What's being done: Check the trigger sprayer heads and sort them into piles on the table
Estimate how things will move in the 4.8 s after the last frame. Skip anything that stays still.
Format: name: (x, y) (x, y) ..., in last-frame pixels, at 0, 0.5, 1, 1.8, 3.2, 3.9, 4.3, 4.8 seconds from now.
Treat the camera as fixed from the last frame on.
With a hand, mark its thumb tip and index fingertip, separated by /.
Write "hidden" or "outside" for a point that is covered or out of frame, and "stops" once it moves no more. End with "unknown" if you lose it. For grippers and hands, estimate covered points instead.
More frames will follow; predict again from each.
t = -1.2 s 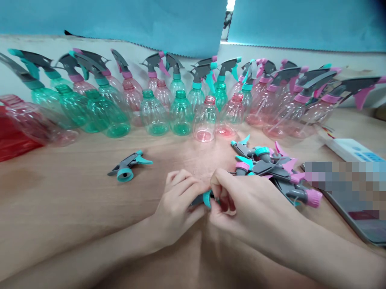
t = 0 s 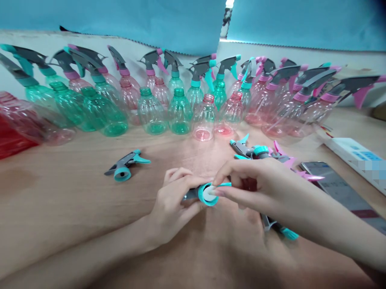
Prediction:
grey and teal trigger sprayer head: (202, 193) (202, 193) (202, 193) (201, 193) (207, 195) (163, 192) (129, 202) (135, 188)
white ring gasket: (209, 193) (209, 193) (208, 192) (207, 192) (211, 195) (164, 196) (124, 211) (125, 206)
left hand: (214, 198)/(212, 186) (213, 199)/(211, 186) (212, 197)/(212, 187) (210, 198)/(213, 185) (215, 204)/(221, 185) (168, 199)/(171, 184) (126, 216)/(130, 194) (108, 208)/(113, 198)
right hand: (219, 192)/(223, 199) (228, 192)/(237, 203) (225, 193)/(225, 198) (226, 196)/(232, 211) (232, 198)/(217, 200) (224, 190)/(215, 190) (228, 195)/(218, 191) (231, 193)/(227, 192)

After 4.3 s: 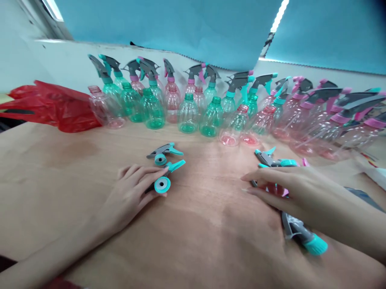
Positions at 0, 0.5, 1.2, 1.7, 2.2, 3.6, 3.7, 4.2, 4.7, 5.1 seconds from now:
grey and teal trigger sprayer head: (162, 181) (170, 170) (167, 164) stops
grey and pink trigger sprayer head: (271, 189) (271, 189) (271, 189) (271, 189) (258, 183) (229, 193) (228, 192) (226, 189) (225, 192) (225, 192)
grey and teal trigger sprayer head: (288, 164) (288, 164) (288, 164) (288, 164) (287, 172) (282, 169) stops
left hand: (163, 189)/(168, 173) (152, 179)/(159, 171) (206, 187)/(210, 185) (283, 156)/(276, 158) (267, 174)/(257, 173) (243, 200)/(248, 184) (242, 199)/(247, 182) (235, 192)/(242, 186) (231, 192)/(240, 191) (228, 191)/(239, 185)
right hand: (256, 189)/(245, 186) (266, 181)/(259, 183) (322, 148)/(318, 141) (311, 172)/(304, 163) (310, 183)/(309, 177) (247, 192)/(257, 183) (246, 193)/(255, 183) (243, 196)/(252, 187) (244, 199)/(249, 191) (248, 192)/(249, 200)

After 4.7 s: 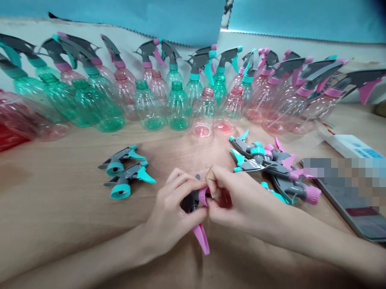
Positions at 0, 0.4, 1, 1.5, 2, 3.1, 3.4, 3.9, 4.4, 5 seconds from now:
white ring gasket: hidden hidden hidden (225, 180) (208, 192) (207, 194) (207, 194) (206, 194) (208, 202) (208, 197)
left hand: (203, 199)/(211, 197) (200, 198)/(210, 190) (202, 199)/(213, 189) (214, 201)/(209, 187) (216, 208)/(212, 185) (217, 207)/(213, 189) (217, 207)/(213, 189) (215, 207)/(213, 190) (220, 213)/(215, 195) (218, 210)/(215, 193)
right hand: (216, 206)/(219, 199) (220, 197)/(222, 206) (225, 201)/(219, 214) (245, 186)/(246, 197) (217, 195)/(227, 207) (225, 194)/(231, 204) (225, 196)/(239, 207) (222, 198)/(230, 203) (217, 201)/(225, 209) (222, 199)/(232, 211)

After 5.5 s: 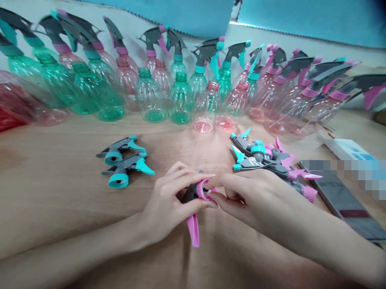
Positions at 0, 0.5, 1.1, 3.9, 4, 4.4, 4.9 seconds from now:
grey and pink trigger sprayer head: (194, 194) (195, 193) (195, 190) (167, 174) (165, 173) (153, 173) (146, 165)
left hand: (213, 201)/(214, 184) (215, 202)/(215, 183) (211, 194)/(211, 177) unknown
right hand: (215, 196)/(222, 203) (217, 195)/(208, 189) (216, 189)/(213, 192) (163, 201)/(171, 165) (160, 197)/(167, 163) (145, 190)/(147, 163) (226, 183)/(222, 155)

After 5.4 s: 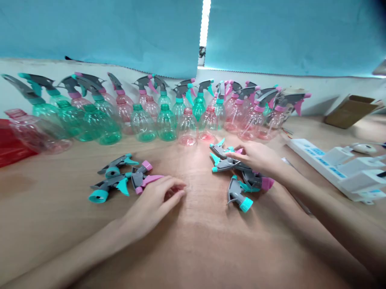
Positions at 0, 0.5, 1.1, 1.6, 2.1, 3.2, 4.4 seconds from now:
grey and teal trigger sprayer head: (226, 164) (223, 163) (194, 167) (196, 171) (189, 178) (183, 207) (177, 198)
white ring gasket: hidden hidden (200, 162) (204, 165) (198, 174) (192, 196) (183, 197)
left hand: (184, 190)/(186, 190) (203, 186)/(208, 180) (177, 173)/(180, 167) (171, 184)/(177, 177) (145, 182)/(134, 161) (198, 223)/(197, 187) (190, 207)/(189, 186)
right hand: (227, 153)/(237, 158) (225, 156)/(226, 150) (203, 168)/(197, 154) (203, 171)/(200, 165) (197, 180)/(195, 173) (199, 199)/(182, 204) (195, 203)/(197, 212)

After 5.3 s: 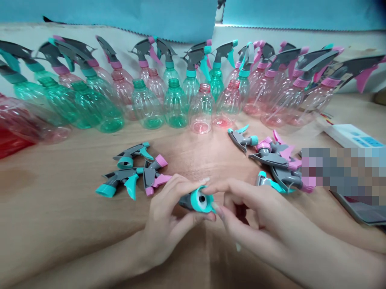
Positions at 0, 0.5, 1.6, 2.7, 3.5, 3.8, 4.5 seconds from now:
grey and teal trigger sprayer head: (195, 201) (197, 204) (204, 219) (191, 196) (187, 193) stops
white ring gasket: (202, 199) (204, 203) hidden (216, 166) (210, 167) (206, 177) (201, 189)
left hand: (212, 216)/(210, 187) (209, 214)/(209, 192) (210, 221)/(216, 203) (206, 200)/(202, 181) (202, 193)/(197, 180) (203, 195)/(197, 182) (206, 196)/(199, 183)
right hand: (221, 219)/(209, 217) (220, 221)/(202, 204) (234, 223)/(215, 229) (222, 172)/(218, 175) (218, 172)/(218, 185) (222, 182)/(208, 184) (215, 197)/(209, 197)

